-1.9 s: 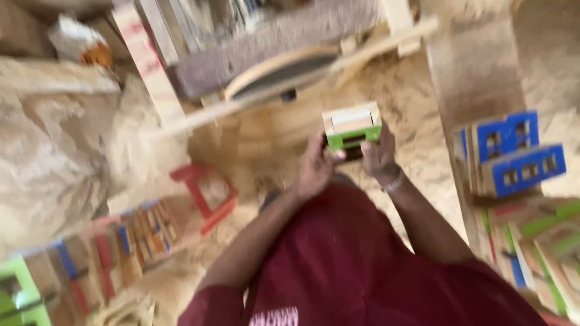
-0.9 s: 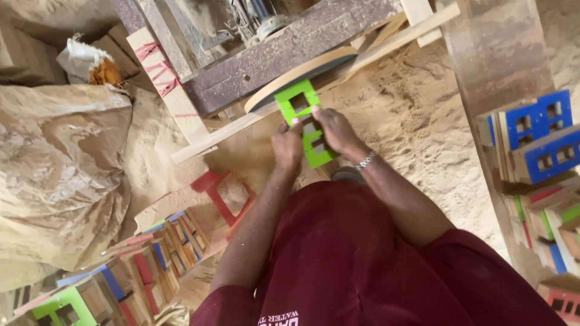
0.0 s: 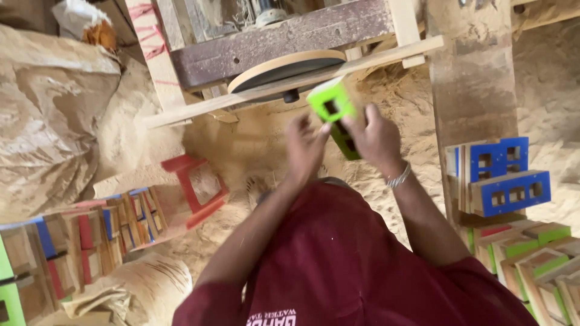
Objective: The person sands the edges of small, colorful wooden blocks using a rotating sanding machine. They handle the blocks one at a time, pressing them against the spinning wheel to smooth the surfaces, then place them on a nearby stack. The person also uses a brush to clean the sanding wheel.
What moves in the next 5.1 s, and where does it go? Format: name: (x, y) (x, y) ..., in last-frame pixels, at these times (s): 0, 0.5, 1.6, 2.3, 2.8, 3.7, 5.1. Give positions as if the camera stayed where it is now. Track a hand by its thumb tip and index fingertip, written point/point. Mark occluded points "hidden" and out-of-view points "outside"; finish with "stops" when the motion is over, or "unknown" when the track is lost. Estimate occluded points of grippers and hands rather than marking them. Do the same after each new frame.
green-faced wooden block with three square holes: (337, 116) (289, 137) (277, 77) (315, 60) (386, 78) (494, 149) (485, 161)
left hand: (329, 121)/(311, 110) (271, 149)/(278, 150) (264, 83)/(271, 84) (305, 68)/(314, 73) (355, 102)/(361, 95) (244, 176)/(245, 178) (234, 237)/(231, 250)
right hand: (343, 114)/(352, 117) (317, 151)/(330, 137) (307, 69)/(300, 78) (349, 56)/(340, 64) (420, 96)/(402, 92) (470, 173)/(467, 159) outside

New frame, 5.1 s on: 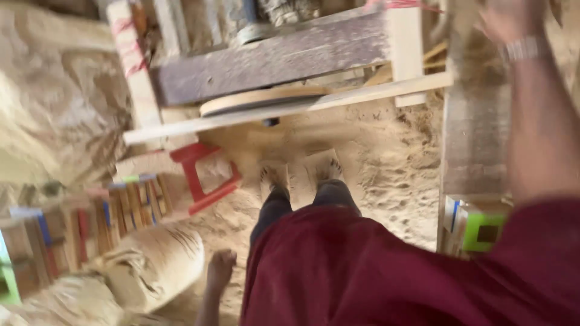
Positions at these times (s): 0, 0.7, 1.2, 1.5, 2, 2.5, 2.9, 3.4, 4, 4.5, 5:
black wire brush: hidden (306, 151) (283, 137) (282, 131) (279, 132) (278, 132) (282, 133) (318, 212) (405, 175) (444, 172) (319, 185)
left hand: (236, 252)/(234, 261) (312, 181)/(311, 172) (270, 142)/(272, 142) (271, 135)/(274, 136) (269, 133)/(274, 135) (271, 131)/(271, 132) (265, 129)/(272, 131) (312, 221)/(315, 216) (380, 232)/(384, 211) (326, 231)/(326, 220) (312, 200)/(310, 189)
right hand: outside (342, 161)/(358, 155) (315, 144)/(325, 135) (310, 139)/(321, 130) (308, 143)/(320, 135) (310, 139)/(325, 136) (314, 143)/(324, 132) (371, 207)/(371, 216) (452, 198)/(460, 197) (445, 212)/(451, 204) (349, 202)/(355, 196)

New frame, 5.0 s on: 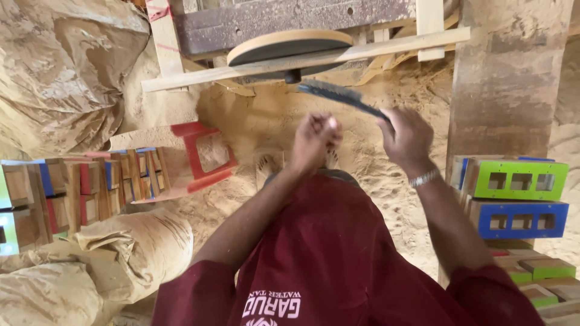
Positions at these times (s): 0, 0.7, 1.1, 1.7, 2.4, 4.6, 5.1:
black wire brush: (346, 99) (307, 60) (308, 59) (310, 62) (311, 60) hidden hidden
light green wooden block with square holes: (7, 234) (7, 234) (7, 234) (7, 234) (7, 234) (7, 234) outside
left hand: (334, 121)/(330, 115) (292, 62)/(291, 66) (289, 60)/(287, 66) (287, 61)/(284, 67) (286, 60)/(292, 66) (234, 194)/(225, 194) (9, 193)/outside
right hand: (376, 115)/(383, 108) (336, 63)/(349, 62) (335, 63)/(346, 62) (334, 61)/(350, 67) (337, 64)/(355, 70) unknown

